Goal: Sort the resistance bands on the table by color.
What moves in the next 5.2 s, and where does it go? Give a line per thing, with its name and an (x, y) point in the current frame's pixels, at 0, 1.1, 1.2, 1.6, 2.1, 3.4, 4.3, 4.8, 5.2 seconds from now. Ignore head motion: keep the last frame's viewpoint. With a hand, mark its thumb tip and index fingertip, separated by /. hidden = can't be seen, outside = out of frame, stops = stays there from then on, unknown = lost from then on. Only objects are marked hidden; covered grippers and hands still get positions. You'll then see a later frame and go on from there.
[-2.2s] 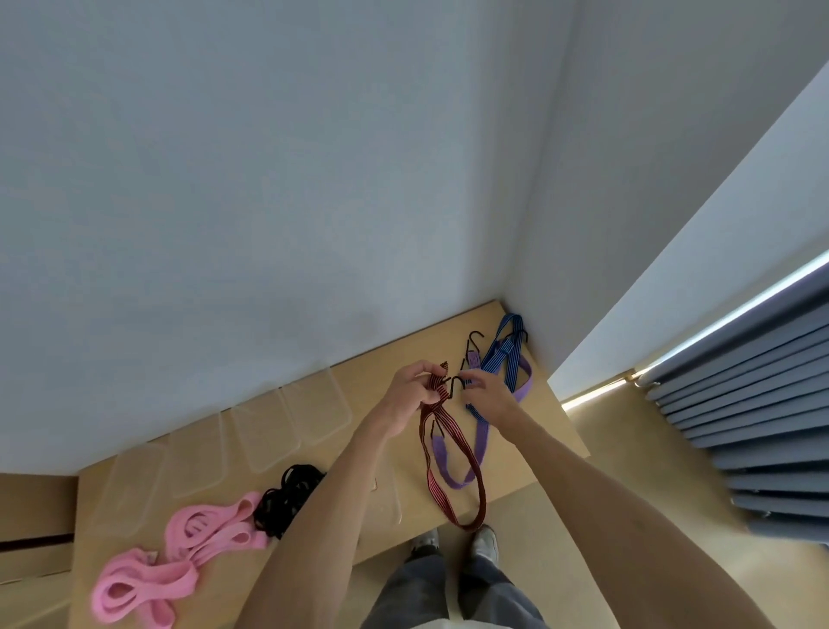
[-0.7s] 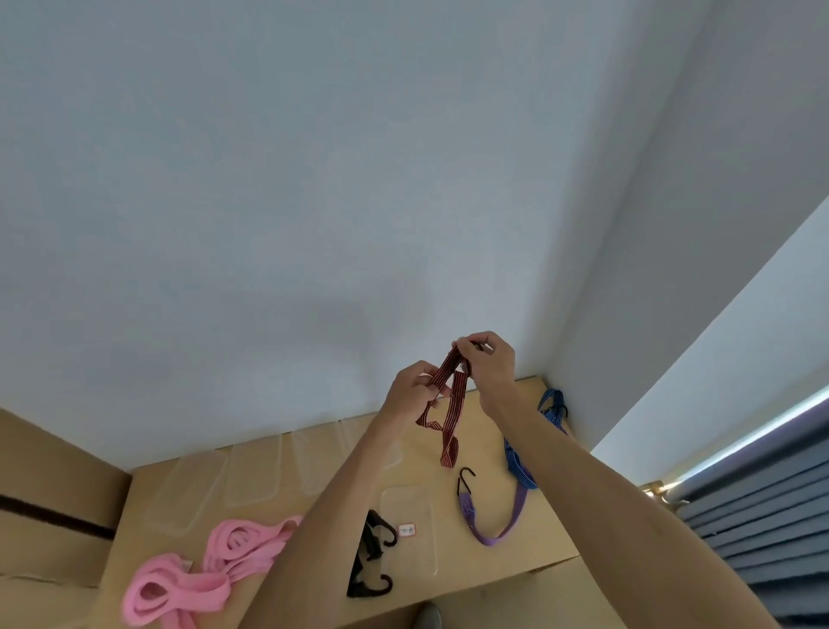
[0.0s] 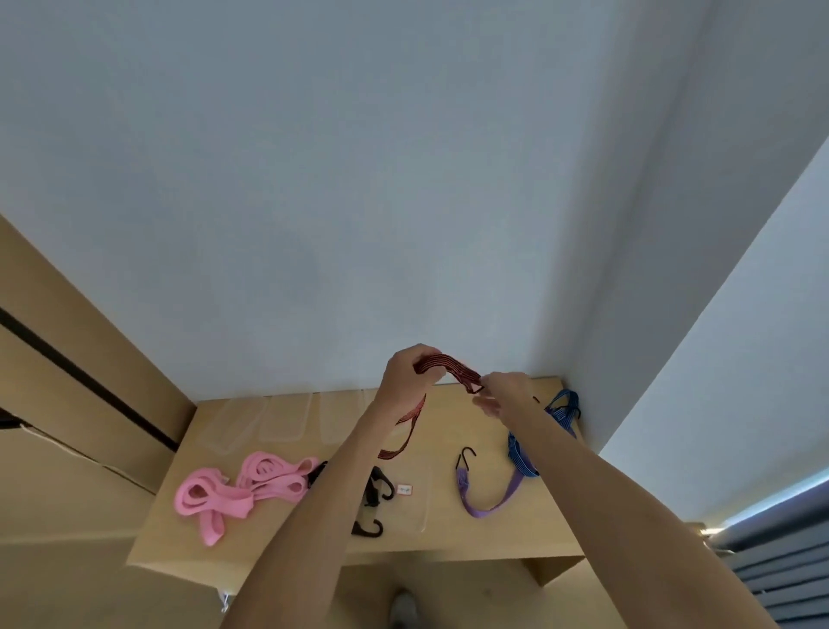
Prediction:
red striped strap with hooks: (438, 363) (391, 361) (386, 356) (389, 403) (399, 461) (423, 510) stops
blue striped strap with hooks: (544, 428) (544, 428) (544, 428) (544, 428) (544, 428) (544, 428) (551, 401) (546, 401) (542, 394)
purple strap with hooks: (512, 486) (512, 486) (512, 486) (512, 486) (512, 486) (512, 486) (512, 486) (512, 486) (529, 412)
left hand: (439, 370)/(444, 362) (387, 329)/(394, 308) (379, 323)/(380, 304) (370, 362)/(366, 372) (385, 430)/(375, 433) (439, 429)/(443, 430) (512, 444)/(520, 434) (519, 445)/(525, 435) (505, 412)/(518, 409)
right hand: (482, 385)/(483, 386) (382, 384)/(390, 383) (375, 380)/(382, 379) (377, 412)/(378, 401) (392, 467)/(396, 449) (486, 450)/(488, 439) (517, 460)/(523, 433) (529, 440)/(529, 432) (552, 414)/(554, 415)

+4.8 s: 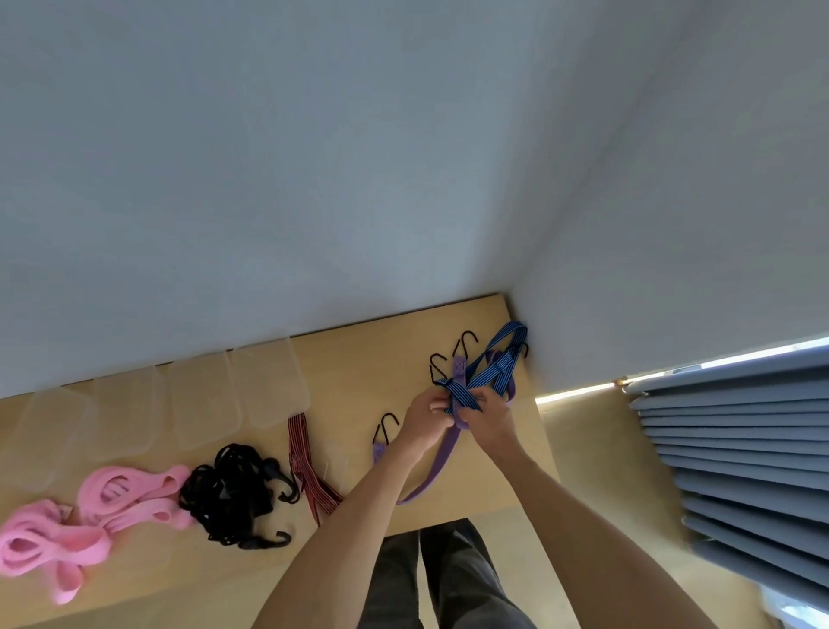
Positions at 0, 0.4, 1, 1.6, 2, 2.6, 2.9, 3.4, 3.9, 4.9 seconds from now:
blue striped strap with hooks: (486, 372) (480, 373) (453, 356) (458, 317) (463, 328) (443, 333) (417, 330) (404, 305) (402, 336) (449, 223)
purple strap with hooks: (451, 434) (461, 428) (425, 437) (435, 412) (405, 431) stops
left hand: (451, 425)/(459, 407) (430, 389)/(448, 383) (389, 354)/(404, 339) (448, 300)/(478, 273) (428, 353)/(421, 367) (391, 310)/(406, 291) (395, 286)/(401, 259) (389, 318)/(406, 303) (404, 318)/(417, 324) (413, 295)/(421, 295)
right hand: (464, 413)/(464, 399) (494, 386)/(497, 384) (493, 345)/(496, 338) (442, 340)/(450, 321) (462, 306)/(466, 330) (485, 330)/(489, 343) (484, 355)/(524, 321) (457, 357)/(447, 326) (442, 387)/(417, 378) (488, 251)/(466, 261)

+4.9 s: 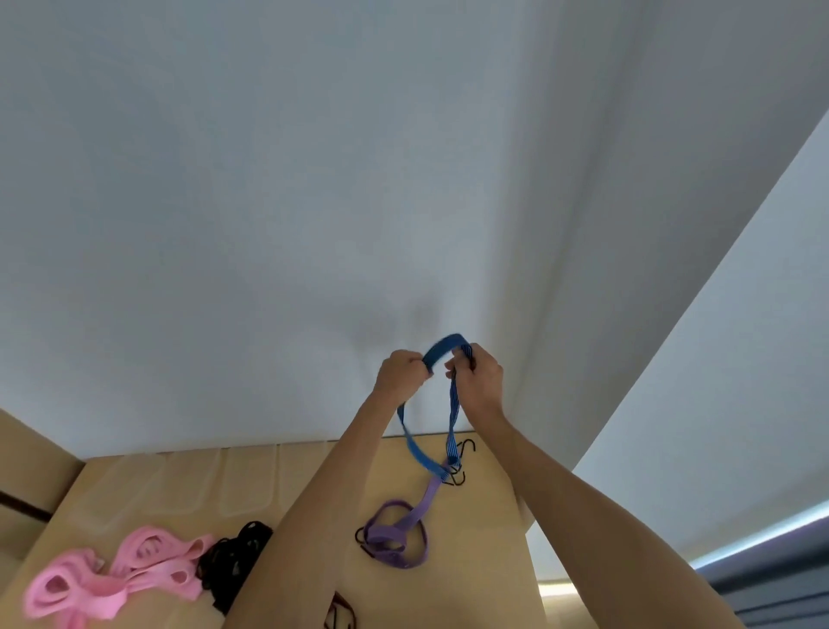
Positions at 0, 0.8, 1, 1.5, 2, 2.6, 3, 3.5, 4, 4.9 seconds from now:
blue striped strap with hooks: (447, 348) (449, 360) (451, 373) (428, 379) (377, 401) (342, 453) (326, 552) (336, 554) (347, 568) (347, 568)
purple strap with hooks: (403, 527) (403, 527) (403, 527) (403, 527) (403, 527) (403, 527) (403, 527) (403, 527) (403, 519) (446, 476)
left hand: (421, 380)/(426, 382) (422, 376)/(434, 368) (429, 374)/(451, 363) (426, 342)/(433, 324) (326, 383)/(335, 382) (307, 511)/(313, 500) (288, 559)/(298, 546) (283, 544)/(282, 552) (343, 493)/(353, 497) (452, 449)/(466, 430)
right hand: (464, 358)/(452, 362) (495, 392)/(508, 376) (486, 398)/(527, 374) (396, 395)/(411, 384) (360, 432)/(362, 427) (312, 478)/(320, 474) (304, 581)/(319, 569) (310, 575)/(347, 548) (390, 529)/(393, 521) (455, 505)/(448, 482)

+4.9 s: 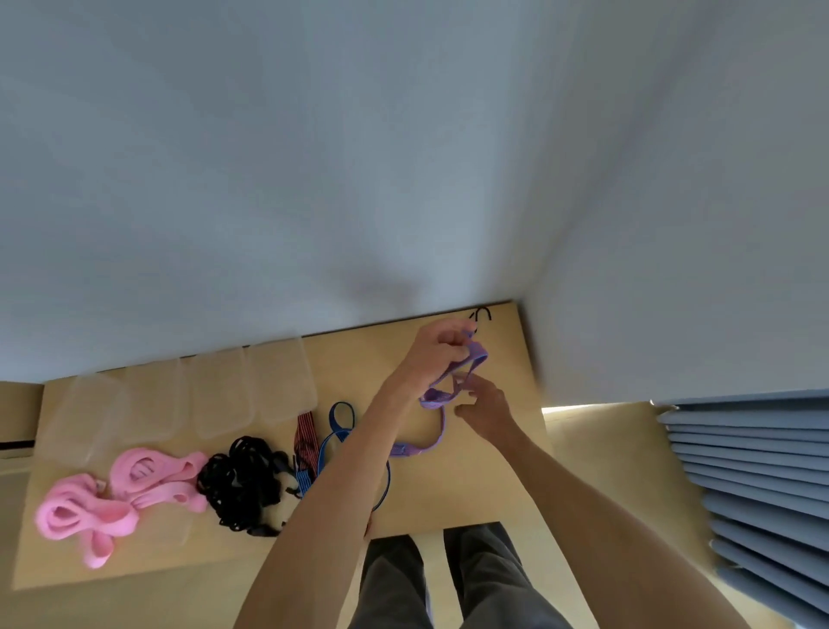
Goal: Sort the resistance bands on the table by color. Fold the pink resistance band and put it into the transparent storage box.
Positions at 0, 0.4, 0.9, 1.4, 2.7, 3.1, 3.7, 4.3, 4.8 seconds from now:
purple strap with hooks: (451, 379) (457, 338) (391, 327) (327, 365) (308, 544) (260, 475) (310, 488) (310, 459) (315, 462)
left hand: (457, 360)/(475, 335) (446, 299)/(472, 259) (338, 299)/(368, 256) (137, 303)/(103, 278) (314, 594)/(307, 566) (219, 488)/(224, 479) (288, 488)/(287, 494) (281, 470)/(283, 480) (185, 469)/(198, 464)
right hand: (464, 416)/(454, 386) (443, 375)/(438, 360) (376, 384)/(379, 363) (368, 434)/(374, 428) (243, 559)/(250, 521) (207, 513)/(240, 498) (318, 541)/(325, 520) (325, 477)/(328, 460) (255, 456)/(248, 437)

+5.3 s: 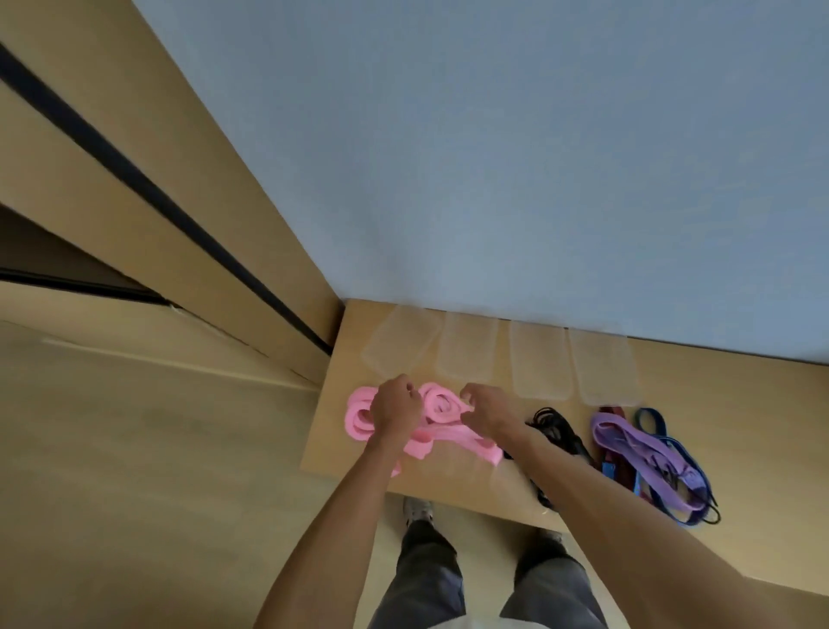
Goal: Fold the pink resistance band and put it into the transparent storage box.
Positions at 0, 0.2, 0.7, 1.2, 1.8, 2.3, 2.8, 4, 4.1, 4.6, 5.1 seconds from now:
pink figure-eight resistance band: (382, 421) (385, 422) (370, 415) (372, 418) (381, 411) (375, 391) (374, 339) (388, 262) (391, 264) (374, 268) (376, 266)
left hand: (409, 387)/(412, 391) (353, 405)/(356, 394) (335, 406)/(344, 404) (349, 405)/(352, 399) (336, 392)/(347, 398) (353, 355)/(355, 361) (345, 296)/(351, 297) (338, 245)/(337, 261) (335, 248)/(335, 266) (322, 231)/(332, 236) (272, 266)/(275, 262)
right hand: (467, 413)/(462, 399) (419, 417)/(414, 407) (374, 425)/(372, 410) (370, 418)/(371, 405) (384, 403)/(386, 405) (387, 383)/(390, 392) (377, 318)/(372, 323) (429, 281)/(422, 299) (432, 278)/(426, 295) (389, 269)/(384, 274) (418, 261)/(408, 257)

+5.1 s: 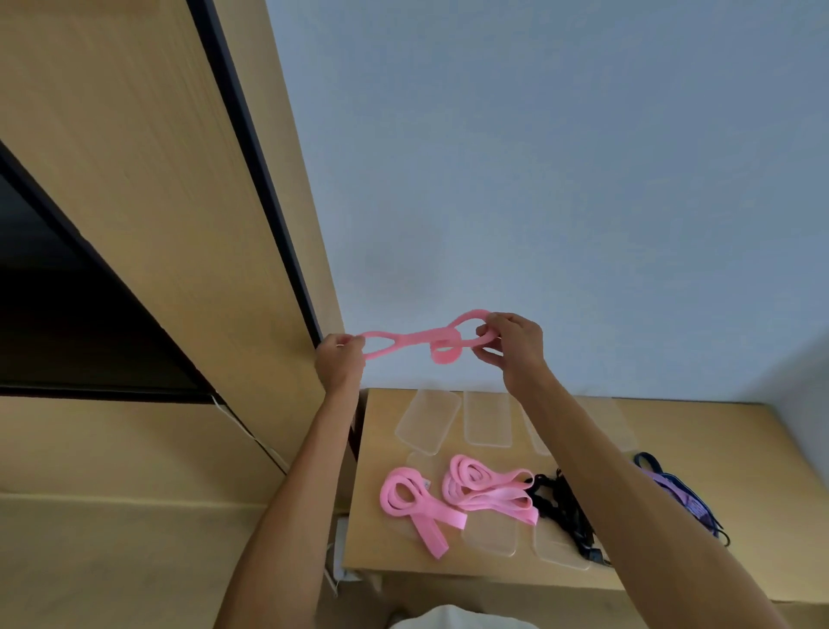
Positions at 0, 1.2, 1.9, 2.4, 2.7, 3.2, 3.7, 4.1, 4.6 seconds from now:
pink figure-eight resistance band: (437, 340) (396, 348) (417, 368) (424, 347) (432, 350) (435, 346) (436, 367) (427, 375) (426, 398)
left hand: (360, 343)/(360, 341) (382, 331)/(384, 324) (380, 360)/(374, 358) (425, 347)/(416, 354) (423, 360)/(428, 346) (424, 350)/(414, 339) (402, 387)/(408, 386) (428, 383)/(424, 376) (419, 403)/(423, 405)
right hand: (490, 324)/(481, 323) (424, 389)/(414, 382) (475, 372)/(472, 367) (433, 329)/(442, 334) (433, 317)/(430, 344) (456, 341)/(450, 355) (476, 340)/(459, 342) (454, 333)/(450, 338) (433, 403)/(446, 384)

